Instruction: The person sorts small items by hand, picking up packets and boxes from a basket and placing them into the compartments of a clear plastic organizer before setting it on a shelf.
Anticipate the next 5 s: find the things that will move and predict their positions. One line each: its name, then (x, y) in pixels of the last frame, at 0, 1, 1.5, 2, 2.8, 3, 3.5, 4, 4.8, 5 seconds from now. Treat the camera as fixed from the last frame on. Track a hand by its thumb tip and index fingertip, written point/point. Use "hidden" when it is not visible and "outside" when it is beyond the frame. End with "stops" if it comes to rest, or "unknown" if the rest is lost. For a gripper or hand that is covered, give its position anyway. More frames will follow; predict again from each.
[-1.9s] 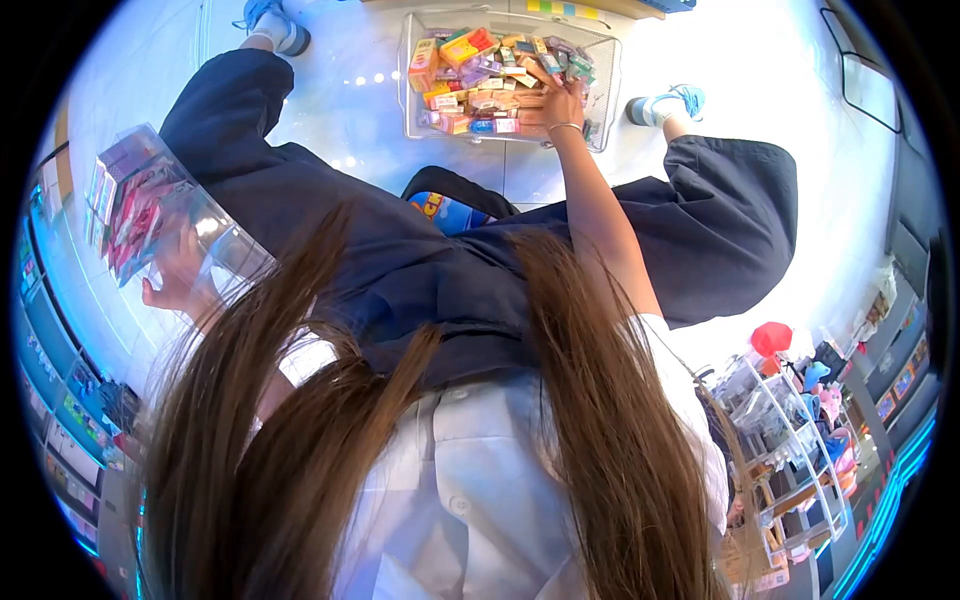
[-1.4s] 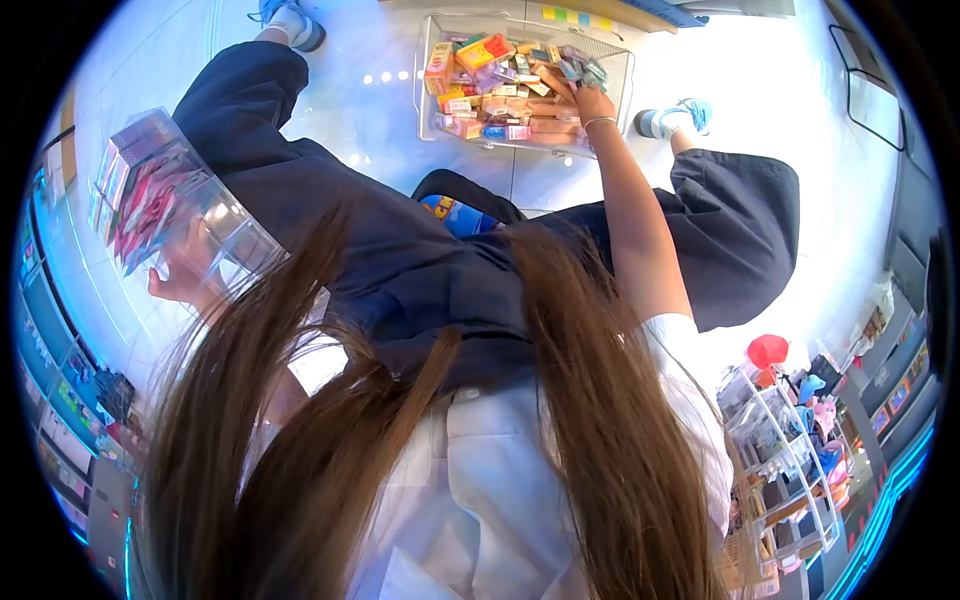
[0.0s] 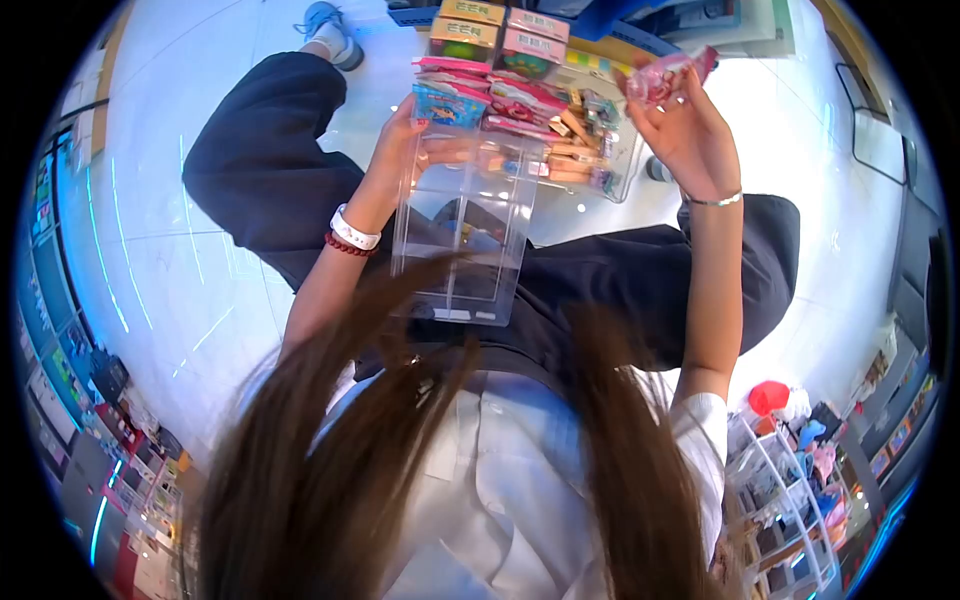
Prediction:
clear organizer with pink packets and boxes: (477, 168) (493, 162) (495, 165) (499, 167) (499, 170) (497, 172) (502, 174) (503, 160) (619, 197) (757, 247)
pink snack packet: (669, 75) (581, 126) (542, 139) (546, 139) (537, 142) (534, 143) (536, 144) (533, 140) (635, 168) (746, 212)
left hand: (428, 114)/(450, 88) (449, 129)/(455, 90) (454, 132)/(457, 92) (458, 126)/(466, 98) (457, 134)/(469, 100) (459, 134)/(468, 94) (464, 136)/(473, 97) (456, 128)/(467, 99) (552, 132)/(557, 91) (686, 151)/(686, 113)
right hand: (682, 75)/(667, 61) (579, 141)/(583, 117) (567, 150)/(567, 140) (569, 146)/(573, 133) (546, 150)/(536, 134) (541, 148)/(529, 130) (556, 153)/(544, 138) (629, 98)/(639, 78) (587, 264)/(604, 204) (675, 330)/(708, 255)

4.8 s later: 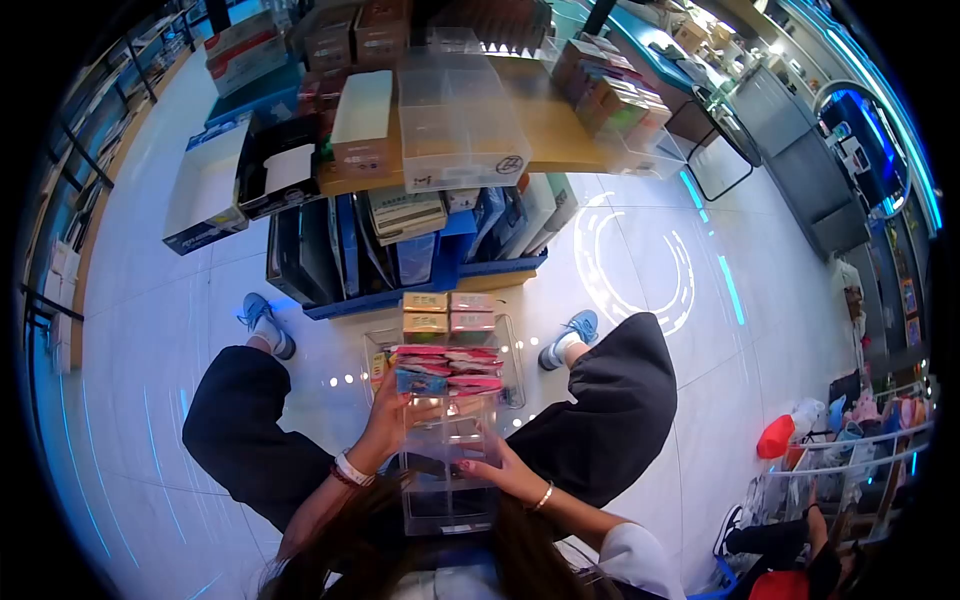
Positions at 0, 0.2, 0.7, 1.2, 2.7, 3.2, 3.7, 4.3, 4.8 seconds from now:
clear organizer with pink packets and boxes: (449, 412) (522, 395) (643, 319) (659, 245) hidden hidden (514, 97) (514, 97) hidden
pink snack packet: (475, 384) (550, 368) (646, 252) (650, 188) hidden hidden hidden hidden hidden
frosted clear divided organizer: (454, 120) (454, 120) (454, 120) (454, 120) (454, 120) (454, 120) (454, 120) (467, 155) (460, 336)
left hand: (411, 387)/(411, 355) (475, 364)/(481, 333) (562, 242)/(568, 220) (581, 166)/(583, 159) (356, 392)/(375, 383) (371, 370)/(369, 370) (383, 372)/(368, 369) (386, 370)/(371, 359) (362, 344)/(406, 308)
right hand: (467, 461)/(470, 417) (541, 471)/(551, 410) (654, 425)/(633, 355) (687, 344)/(652, 292) (587, 162)/(586, 164) (451, 377)/(453, 378) (491, 227)/(459, 231) (511, 219)/(484, 225) (497, 469)/(478, 437)

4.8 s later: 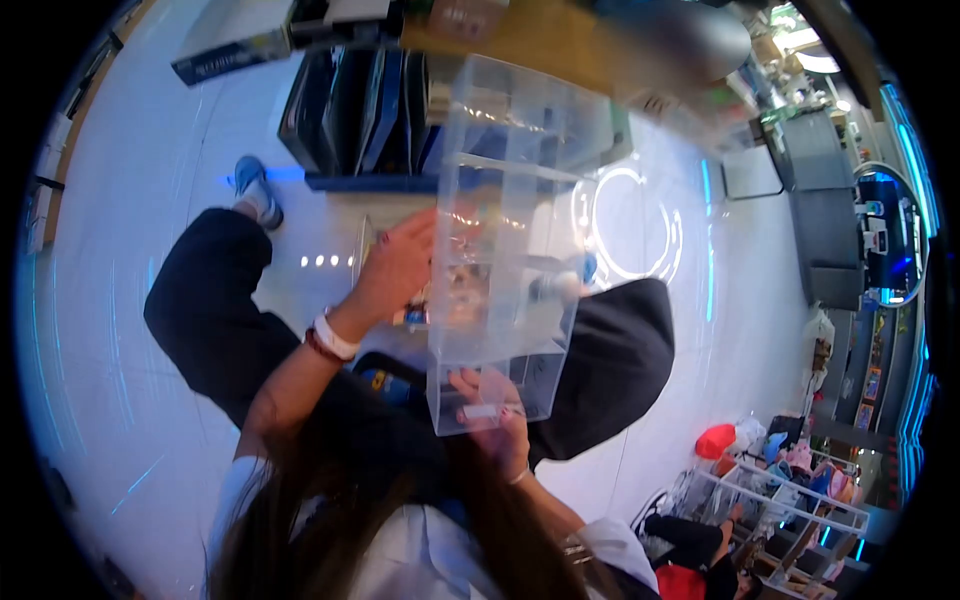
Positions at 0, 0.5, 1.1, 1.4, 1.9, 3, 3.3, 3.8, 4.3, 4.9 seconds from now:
frosted clear divided organizer: (502, 247) (336, 299) (346, 306) (339, 309) (326, 309) (324, 301) (328, 301) (360, 305) (376, 310) (380, 315)
yellow and red candy box: (373, 259) (373, 259) (373, 259) (373, 259) (373, 259) (380, 263) (382, 264) (467, 244) (450, 235) (408, 268)
left hand: (398, 231)/(451, 202) (270, 249)/(328, 220) (304, 258)/(336, 246) (292, 253)/(330, 242) (276, 255)/(315, 242) (272, 256)/(306, 243) (274, 253)/(307, 241) (311, 255)/(344, 248) (337, 262)/(363, 258) (340, 266)/(368, 260)
right hand: (508, 403)/(488, 362) (423, 413)/(420, 385) (464, 307)/(456, 297) (461, 300)/(454, 292) (458, 301)/(453, 295) (362, 257)/(377, 256) (396, 260)/(393, 260) (489, 242)/(473, 216) (456, 242)/(468, 212) (416, 274)/(420, 238)

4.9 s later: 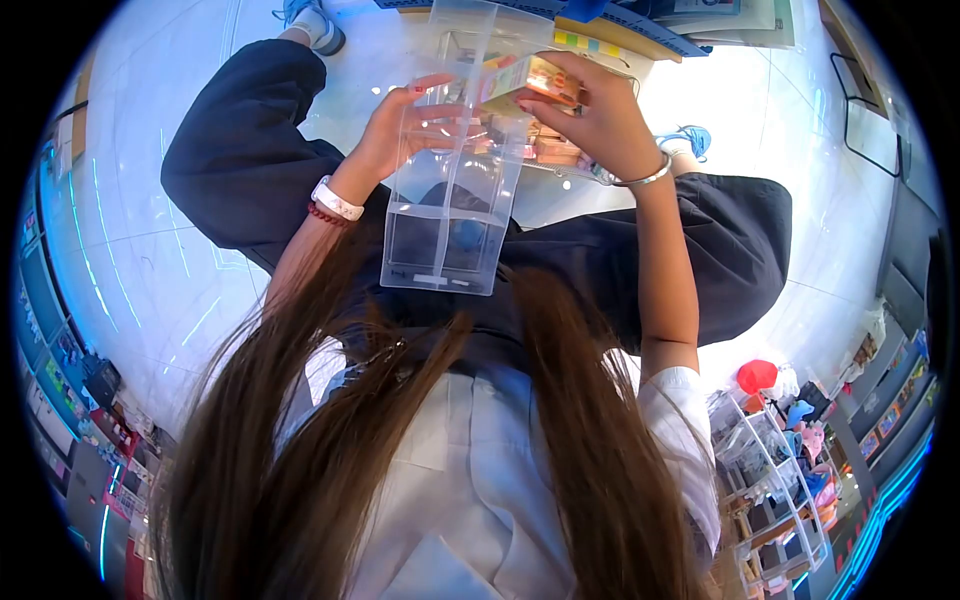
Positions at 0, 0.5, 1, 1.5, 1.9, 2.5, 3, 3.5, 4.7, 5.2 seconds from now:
frosted clear divided organizer: (465, 147) (446, 140) (362, 134) (363, 140) (422, 147) (459, 153) (454, 151) (354, 147) (364, 137) (372, 133)
yellow and red candy box: (531, 87) (495, 65) (371, 28) (333, 46) (447, 50) (510, 77) (493, 66) (356, 33) hidden hidden
yellow and red candy box: hidden hidden (502, 68) (501, 52) (673, 70) (521, 113) (489, 102) (368, 51) hidden hidden
left hand: (415, 82)/(455, 78) (392, 76)/(438, 65) (293, 74)/(347, 57) (278, 77)/(333, 54) (356, 76)/(407, 64) (412, 91)/(444, 83) (400, 89)/(443, 77) (266, 70)/(320, 48) (263, 69)/(314, 42) (277, 67)/(324, 45)
right hand: (528, 101)/(539, 55) (602, 49)/(623, 37) (486, 77)/(480, 63) (508, 57)/(508, 48) (706, 51)/(635, 33) (556, 137)/(543, 88) (510, 121)/(507, 77) (540, 115)/(548, 99) (473, 92)/(493, 90) (464, 94)/(488, 93)

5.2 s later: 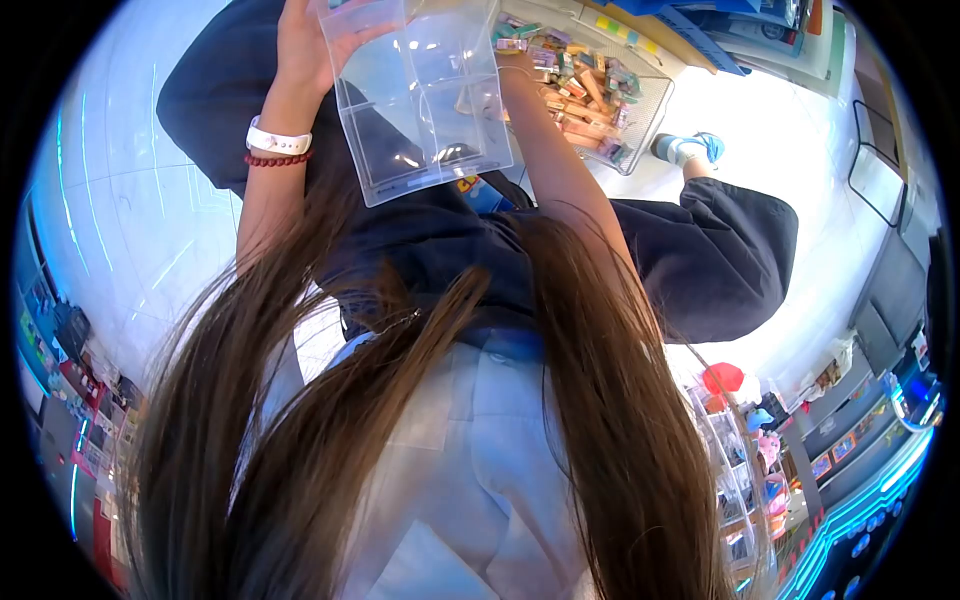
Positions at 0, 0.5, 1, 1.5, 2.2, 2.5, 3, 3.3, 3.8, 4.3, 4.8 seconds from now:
frosted clear divided organizer: (413, 72) (419, 59) (502, 104) (503, 114) (505, 120) (495, 116) (396, 77) (337, 69) (354, 55) (387, 53) (500, 90)
yellow and red candy box: hidden hidden (585, 40) (584, 39) (582, 36) (582, 35) hidden hidden hidden hidden outside
yellow and red candy box: hidden outside (567, 77) (555, 95) (560, 82) (563, 76) outside outside outside outside (575, 20)
yellow and red candy box: hidden (528, 63) (768, 21) (589, 38) (541, 45) (499, 18) outside outside outside outside outside
yellow and red candy box: hidden hidden hidden hidden hidden hidden hidden hidden hidden (524, 64) (712, 93)
left hand: outside outside (470, 29)/(493, 18) (485, 54)/(501, 30) (470, 78)/(503, 41) (452, 44)/(492, 36) outside outside outside outside outside
right hand: (497, 53)/(521, 57) (534, 55)/(559, 67) (765, 62)/(814, 53) (585, 65)/(607, 17) (547, 70)/(566, 20) (678, 29)/(738, 6) (571, 75)/(584, 70) (511, 74)/(518, 71) (519, 38)/(518, 47) (531, 43)/(522, 47) (674, 108)/(676, 74)

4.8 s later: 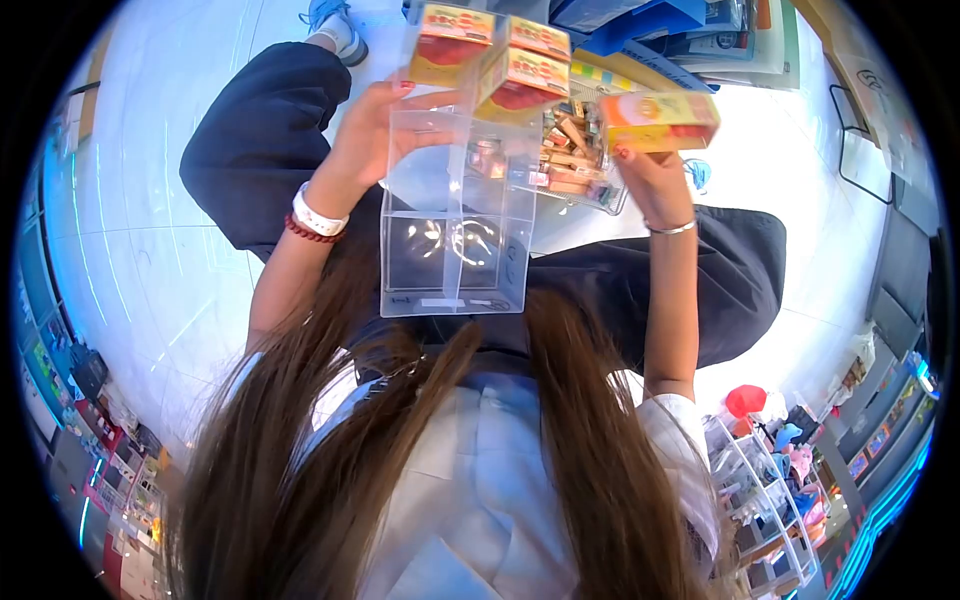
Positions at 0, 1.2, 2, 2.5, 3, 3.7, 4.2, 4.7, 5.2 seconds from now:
frosted clear divided organizer: (465, 157) (506, 190) (505, 187) (426, 140) (364, 131) (368, 132) (368, 132) (375, 130) (450, 140)
yellow and red candy box: (537, 39) (576, 100) hidden hidden hidden hidden hidden hidden (491, 31)
yellow and red candy box: (521, 82) hidden (549, 139) (462, 45) hidden hidden hidden (381, 48) (490, 72)
yellow and red candy box: (449, 43) (503, 100) (491, 97) (365, 14) hidden hidden hidden hidden (410, 33)
yellow and red candy box: (657, 122) (519, 167) (497, 143) (373, 47) (297, 49) (299, 63) (299, 64) (312, 65) (415, 75)
yellow and red candy box: hidden hidden hidden hidden hidden hidden hidden (537, 128) (616, 107)
left hand: (401, 76)/(447, 64) (452, 127)/(497, 120) (449, 118)/(497, 119) (318, 60)/(385, 40) (273, 55)/(319, 34) (262, 64)/(325, 27) (262, 64)/(329, 31) (277, 62)/(346, 28) (377, 68)/(432, 57)
right hand: (623, 145)/(622, 112) (520, 189)/(537, 138) (511, 179)/(526, 130) (590, 147)/(604, 137) (475, 158)/(487, 152) (472, 155)/(480, 149) (465, 151)/(489, 152) (567, 133)/(555, 137) (621, 145)/(586, 91)

